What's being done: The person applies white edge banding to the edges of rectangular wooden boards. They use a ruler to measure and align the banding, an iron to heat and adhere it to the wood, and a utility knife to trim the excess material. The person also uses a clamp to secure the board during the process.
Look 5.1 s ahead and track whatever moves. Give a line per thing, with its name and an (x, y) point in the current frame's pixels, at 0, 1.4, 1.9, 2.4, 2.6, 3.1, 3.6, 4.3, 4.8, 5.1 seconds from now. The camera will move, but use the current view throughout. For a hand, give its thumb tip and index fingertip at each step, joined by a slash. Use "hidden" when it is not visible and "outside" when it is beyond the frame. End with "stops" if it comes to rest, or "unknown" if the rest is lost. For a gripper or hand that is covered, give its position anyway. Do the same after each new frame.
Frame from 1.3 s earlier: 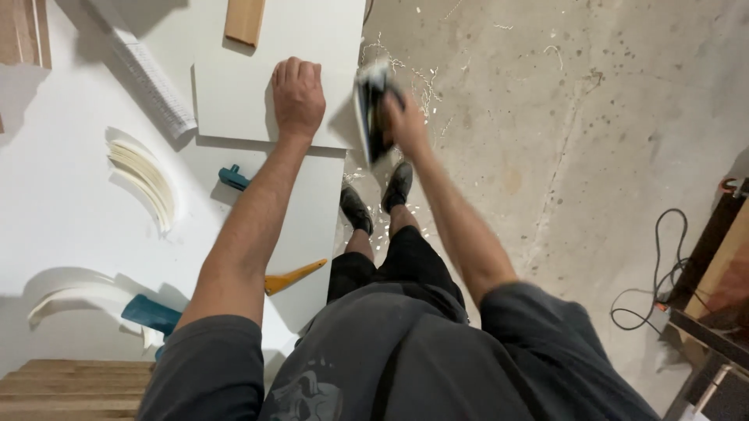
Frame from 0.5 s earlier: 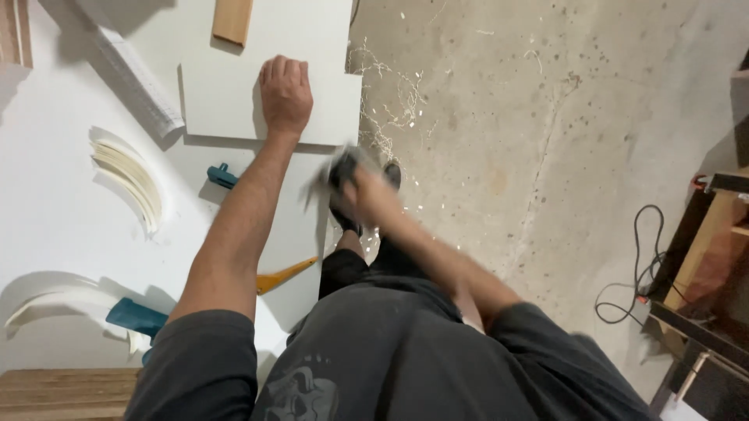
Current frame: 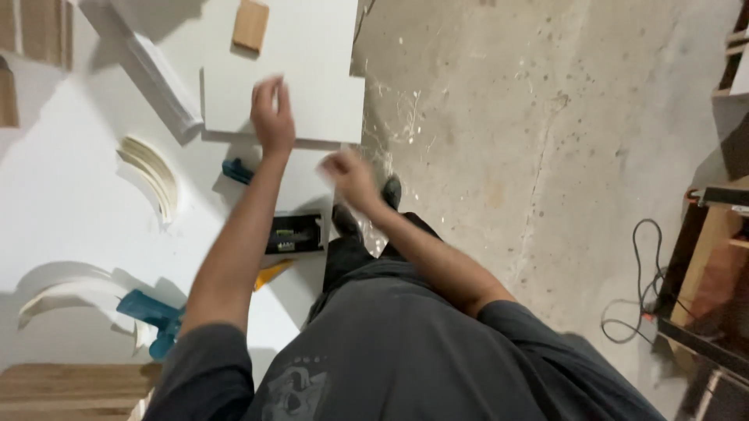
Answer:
white rectangular board: (283, 105) (217, 205) (151, 226) (177, 213) (193, 212) (196, 178) (167, 154) (147, 221) (167, 116) (176, 66)
left hand: (281, 86)/(281, 78) (254, 184)/(238, 195) (224, 194)/(202, 207) (239, 167)/(216, 199) (251, 178)/(232, 204) (252, 169)/(243, 179) (205, 153)/(197, 143) (200, 150)/(201, 158) (174, 124)/(158, 118) (156, 125)/(89, 159)
right hand: (322, 169)/(323, 167) (263, 74)/(287, 109) (203, 52)/(201, 50) outside outside outside outside/(160, 18) (162, 48)/(166, 63) outside outside

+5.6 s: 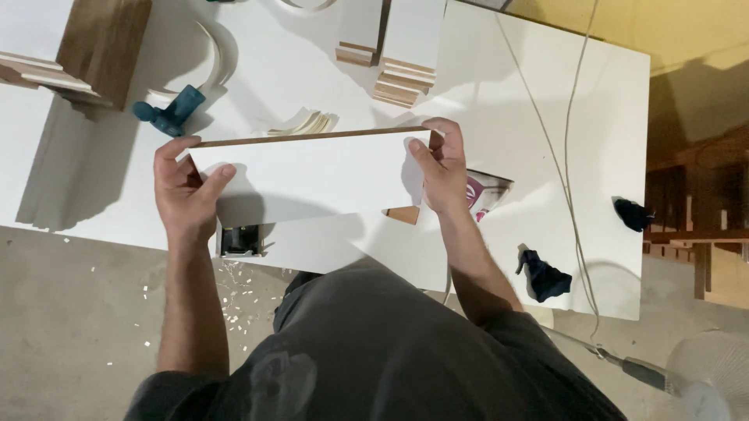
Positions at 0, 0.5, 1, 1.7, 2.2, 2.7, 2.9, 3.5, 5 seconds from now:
white rectangular board: (310, 175) (326, 182) (326, 178) (329, 170) (347, 157) (343, 159) (332, 165) (327, 171) (326, 180)
left hand: (231, 172)/(193, 144) (239, 176)/(196, 152) (275, 178)/(263, 166) (285, 187)/(269, 179) (305, 182)/(288, 186) (302, 182)/(289, 179) (290, 183)/(274, 171) (268, 171)/(248, 156) (270, 198)/(265, 179)
right hand: (416, 142)/(430, 126) (419, 148)/(434, 136) (380, 150)/(387, 126) (320, 197)/(319, 144) (292, 249)/(293, 157) (322, 309)/(260, 248) (370, 148)/(381, 108) (379, 140)/(405, 110) (377, 169)/(380, 158)

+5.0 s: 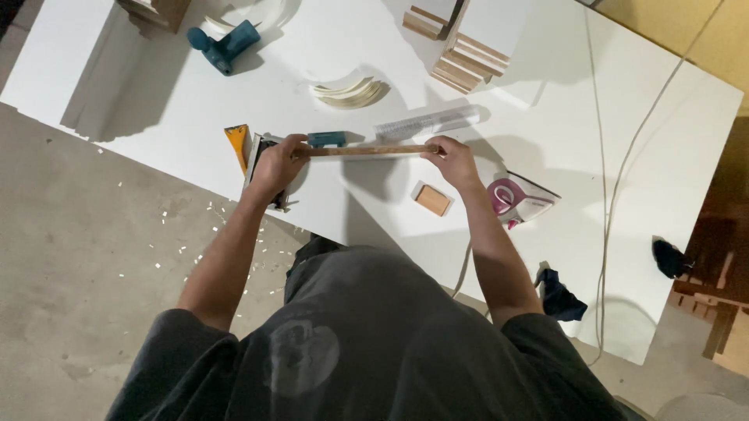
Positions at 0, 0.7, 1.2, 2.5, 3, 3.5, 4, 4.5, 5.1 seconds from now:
white edge banding strip: hidden hidden hidden (388, 199) (364, 152) (361, 150) (366, 150) (374, 147) (380, 145)
folded printed paper strip: (427, 123) (427, 123) (427, 123) (427, 123) (427, 123) (427, 123) (427, 123) (427, 123) (433, 107)
left hand: (306, 159)/(305, 139) (316, 151)/(310, 123) outside (356, 202)/(367, 200) (298, 151)/(292, 147) (294, 149)/(291, 145) (297, 150)/(295, 144) (375, 115)/(377, 111) (409, 113)/(413, 103)
right hand: (421, 155)/(426, 143) (422, 166)/(433, 140) (430, 182)/(434, 191) (440, 197)/(440, 196) (435, 146)/(434, 144) (431, 144)/(430, 142) stops

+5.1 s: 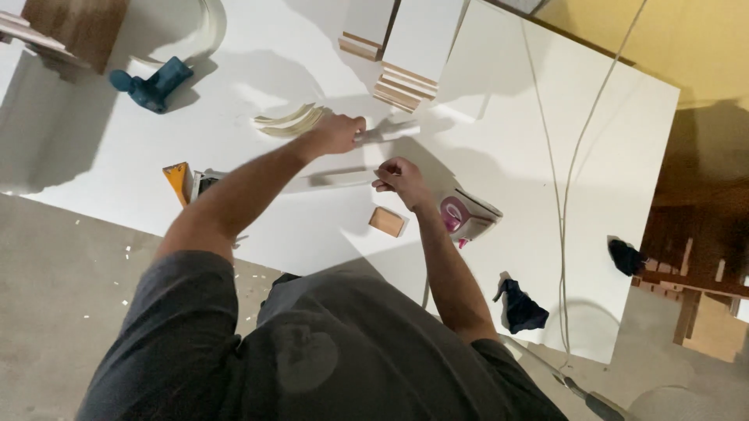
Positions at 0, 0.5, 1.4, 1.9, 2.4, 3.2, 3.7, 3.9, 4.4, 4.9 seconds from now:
white edge banding strip: (328, 178) (313, 190) (230, 193) stops
folded printed paper strip: (380, 133) (345, 175) (329, 178) (317, 182) (323, 183) (311, 183) (308, 183) (312, 183) (309, 184) (316, 183)
left hand: (355, 142)/(359, 131) (319, 188)/(322, 174) (300, 193)/(308, 179) (302, 201)/(308, 182) (316, 189)/(321, 187) (288, 187)/(306, 187) (271, 190)/(282, 191) (302, 190)/(307, 188) (333, 187)/(335, 187) (335, 184)/(338, 184)
right hand: (376, 170)/(379, 167) (376, 173)/(382, 164) (381, 175)/(386, 164) (379, 173)/(386, 167) (382, 173)/(387, 169) (374, 179)/(374, 179) (376, 181)/(375, 178) (375, 183)/(375, 180) (374, 170)/(387, 167) (405, 210)/(412, 207)

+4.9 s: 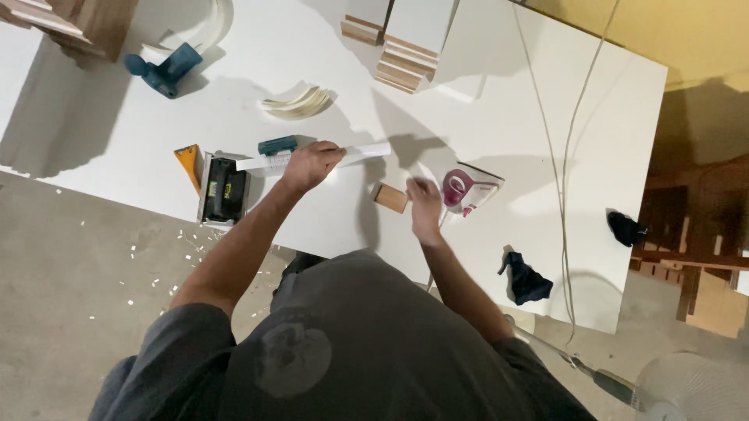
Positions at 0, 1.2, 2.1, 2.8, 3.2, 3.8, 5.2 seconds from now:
white rectangular board: (345, 163) (338, 167) (298, 170) (312, 168) (304, 169) (289, 168) (292, 171)
folded printed paper strip: (322, 156) (314, 159) (295, 160) (318, 158) (308, 160) (286, 161) (283, 164)
purple and white clothes iron: (469, 189) (394, 157) (323, 154) (387, 149) (352, 152) (304, 155) (314, 155)
left hand: (341, 154)/(343, 155) (340, 161)/(343, 158) (280, 170)/(282, 167) (279, 169)/(282, 167) (279, 169)/(280, 168) (277, 170)/(276, 169) (270, 176)/(263, 176)
right hand: (409, 179)/(415, 178) (387, 144)/(408, 135) (320, 151)/(344, 138) (382, 144)/(407, 132) (349, 149)/(371, 135) (300, 153)/(324, 138) (308, 150)/(334, 136)

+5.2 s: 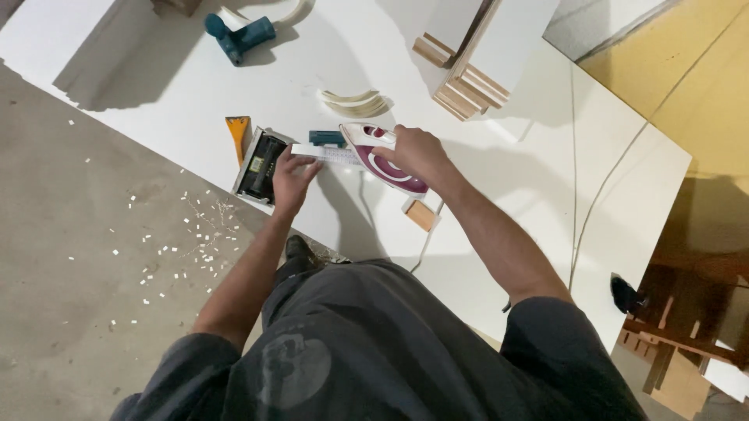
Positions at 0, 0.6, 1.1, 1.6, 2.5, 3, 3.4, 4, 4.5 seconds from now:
white rectangular board: (342, 165) (330, 164) (332, 164) (314, 165) (321, 165) hidden hidden hidden hidden
folded printed paper strip: (335, 156) (321, 153) (312, 151) (299, 151) (312, 154) (306, 156) (302, 157) (300, 157) hidden
purple and white clothes iron: (384, 158) (359, 154) (353, 152) (326, 151) (340, 152) (304, 150) (317, 150) stops
left hand: (320, 164)/(312, 162) (316, 157)/(311, 160) (327, 158)/(318, 159) (300, 155)/(297, 157) (280, 164)/(289, 155) stops
right hand: (373, 150)/(398, 143) (346, 147)/(374, 138) (341, 145)/(369, 137) (312, 143)/(340, 134) (326, 146)/(357, 136) (289, 143)/(319, 131) (302, 147)/(332, 134) stops

